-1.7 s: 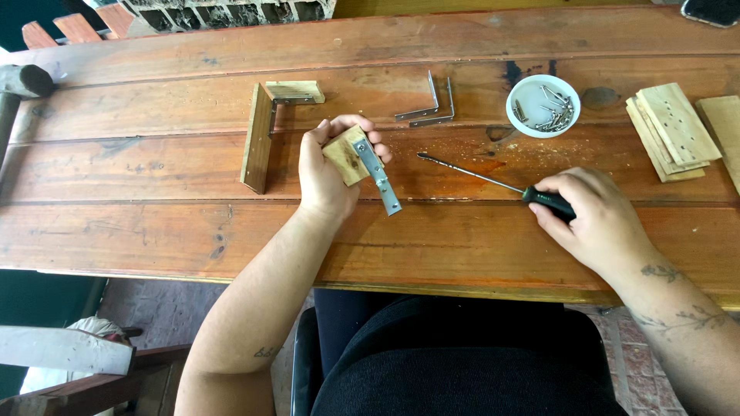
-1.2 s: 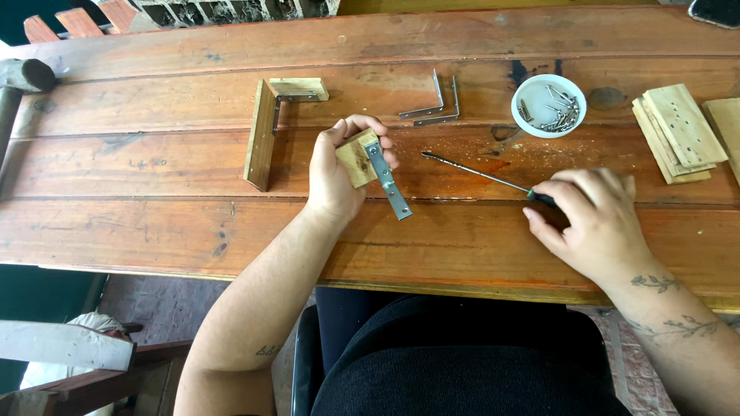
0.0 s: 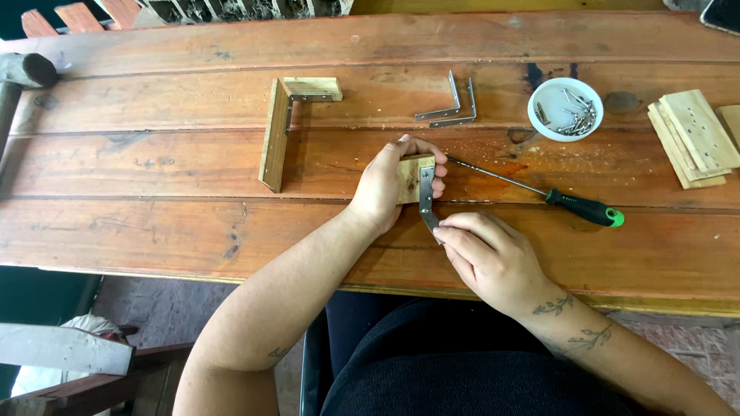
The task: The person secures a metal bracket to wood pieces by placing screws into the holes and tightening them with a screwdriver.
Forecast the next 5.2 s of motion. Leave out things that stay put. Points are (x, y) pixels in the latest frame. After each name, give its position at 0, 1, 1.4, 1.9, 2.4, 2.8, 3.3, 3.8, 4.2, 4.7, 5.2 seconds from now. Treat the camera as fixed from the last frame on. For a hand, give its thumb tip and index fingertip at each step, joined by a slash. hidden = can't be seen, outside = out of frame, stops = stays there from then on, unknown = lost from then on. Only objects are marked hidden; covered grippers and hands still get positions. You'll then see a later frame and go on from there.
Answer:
small wood block with metal bracket: (419, 183) (421, 186) (422, 183) (422, 184) (421, 185) (414, 182) (413, 180) (414, 173) (408, 164) (404, 157) (405, 156)
small metal screw: hidden hidden hidden hidden hidden hidden (569, 109) (488, 163) (426, 178) hidden hidden
left hand: (409, 138)/(444, 156) (431, 154)/(443, 160) (434, 169)/(443, 163) (433, 175)/(443, 165) (430, 175)/(441, 163) (427, 170)/(434, 160) (421, 166)/(429, 157) (421, 155)/(426, 149) (419, 157)/(426, 141) stops
right hand: (445, 232)/(435, 234) (450, 226)/(440, 229) (452, 224)/(443, 225) (454, 225)/(447, 226) (455, 237)/(456, 230) (619, 121)/(620, 138) (570, 118)/(573, 116) (494, 171)/(494, 167) (435, 181)/(436, 179) stops

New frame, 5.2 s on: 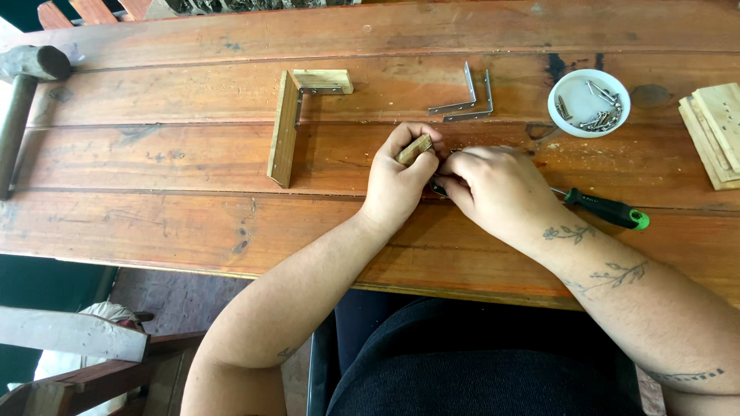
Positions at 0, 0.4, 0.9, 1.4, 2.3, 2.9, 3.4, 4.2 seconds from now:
screwdriver with black and green handle: (560, 193) (560, 193) (553, 191) (562, 216) (548, 216) stops
right hand: (448, 179)/(450, 175) (449, 176)/(452, 177) (570, 219)/(585, 182) (594, 231)/(596, 214) (575, 229)/(577, 212) (574, 239)/(564, 221) (565, 247)/(590, 232) (569, 241)/(577, 219)

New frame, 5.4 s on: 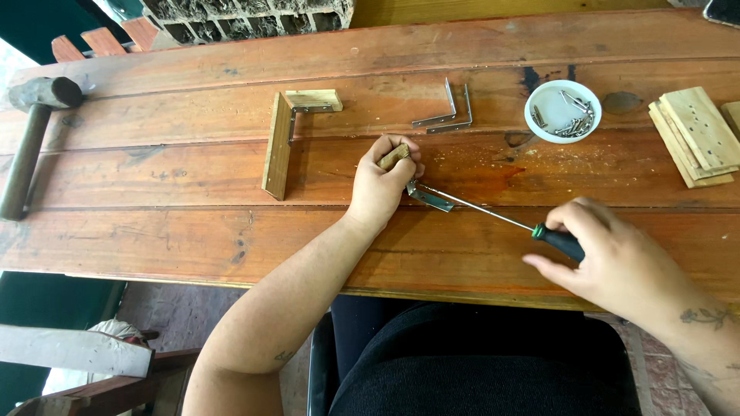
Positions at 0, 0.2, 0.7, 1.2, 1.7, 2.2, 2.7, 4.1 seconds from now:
small wood block with metal bracket: (401, 165) (403, 166) (403, 166) (404, 165) (404, 166) (404, 167) (404, 168) (412, 177)
left hand: (408, 163)/(414, 153) (409, 163)/(415, 152) (411, 164)/(417, 153) (409, 163)/(417, 153) (411, 163)/(419, 153) (411, 164)/(419, 155) (412, 166)/(419, 155) (397, 152)/(422, 156)
right hand: (533, 263)/(557, 229) (550, 237)/(561, 218) (561, 236)/(558, 219) (556, 240)/(558, 220) (553, 243)/(563, 234) (538, 263)/(549, 241) (555, 232)/(549, 222) (555, 248)/(560, 230)

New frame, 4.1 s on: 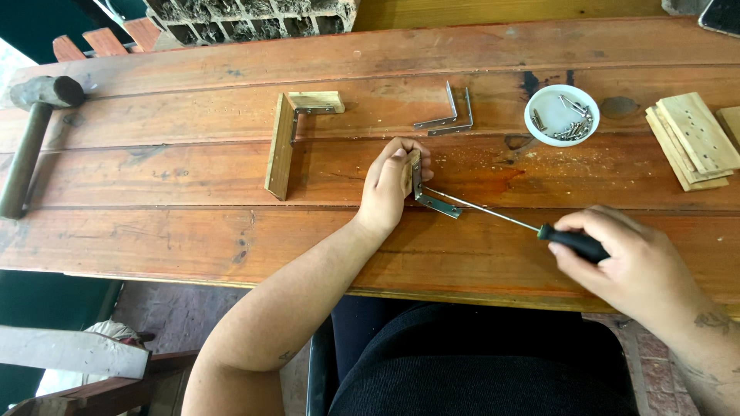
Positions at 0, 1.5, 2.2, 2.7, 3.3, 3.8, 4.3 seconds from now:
right hand: (556, 250)/(561, 232) (551, 244)/(557, 232) (555, 256)/(550, 235) (560, 248)/(556, 224) (566, 249)/(569, 213) (569, 263)/(569, 230) (573, 269)/(576, 230)

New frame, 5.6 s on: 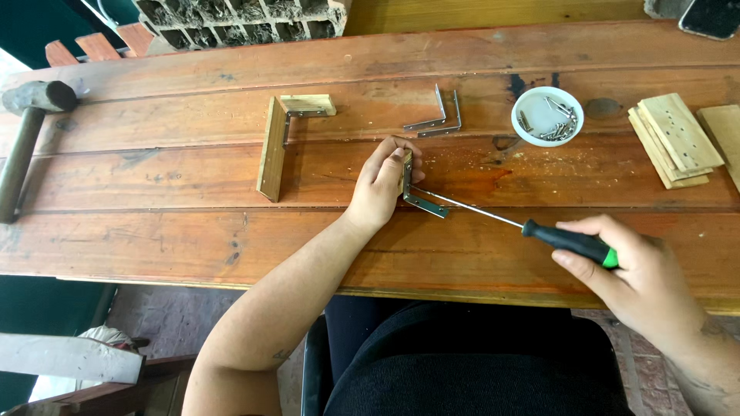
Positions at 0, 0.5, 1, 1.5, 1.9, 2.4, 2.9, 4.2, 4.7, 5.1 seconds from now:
small wood block with metal bracket: (406, 177) (392, 173) (398, 173) (400, 177) (397, 176) (396, 177) (397, 176) (390, 172) (395, 175) (396, 175)
screwdriver with black and green handle: (512, 224) (499, 220) (504, 219) (503, 219) (499, 229) (500, 217) (501, 217) (499, 211) (499, 212) (496, 220)
left hand: (400, 151)/(417, 157) (381, 148)/(401, 152) (388, 149)/(410, 155) (403, 152)/(422, 158) (395, 154)/(414, 164) (390, 155)/(409, 161) (390, 154)/(410, 160) (381, 154)/(400, 159) (389, 157)/(406, 163) (393, 156)/(410, 163)
right hand: (561, 261)/(561, 231) (565, 231)/(521, 229) (540, 247)/(532, 220) (575, 228)/(516, 227) (520, 256)/(512, 225) (529, 237)/(526, 221) (522, 228)/(523, 223) (516, 233)/(525, 213) (518, 234)/(521, 209) (516, 223)/(502, 242)

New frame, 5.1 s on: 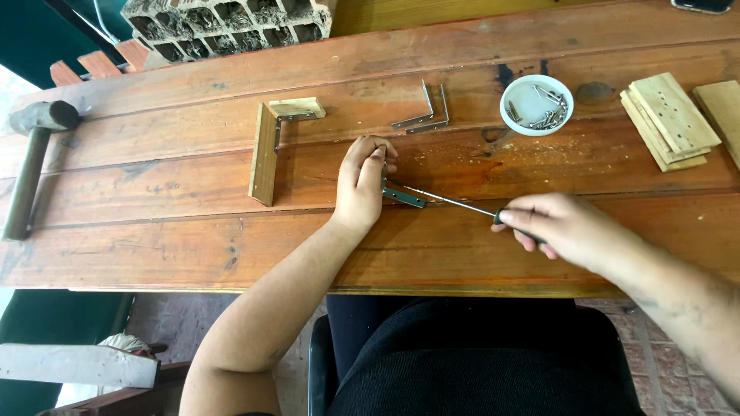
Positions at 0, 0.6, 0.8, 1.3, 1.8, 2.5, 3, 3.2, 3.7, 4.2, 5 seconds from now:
small wood block with metal bracket: (383, 173) (380, 176) (379, 174) (378, 174) (378, 175) (372, 166) (370, 179) (369, 183) (416, 179) (476, 190) (441, 183)
screwdriver with black and green handle: (486, 213) (481, 213) (478, 216) (479, 202) (477, 217) (509, 182) (506, 164) (505, 164) (520, 162) stops
long wooden plank: (723, 120) (723, 120) (723, 120) (723, 120) (723, 120) (723, 120) (723, 120) (723, 120) (723, 120) outside (696, 217)
left hand: (378, 155)/(396, 160) (374, 156)/(391, 161) (373, 155)/(391, 161) (370, 154)/(388, 157) (372, 156)/(391, 159) (370, 155)/(373, 144) (340, 137)/(385, 154) (337, 141)/(384, 161) (399, 148)/(414, 154) (471, 161)/(480, 164) (430, 149)/(446, 157)
right hand: (505, 215)/(494, 234) (498, 228)/(503, 216) (497, 220)/(498, 230) (498, 214)/(496, 192) (497, 218)/(481, 239) (533, 197)/(528, 175) (529, 179)/(527, 153) (535, 186)/(538, 148) (698, 224)/(701, 210) (727, 216)/outside (631, 271)/(616, 228)

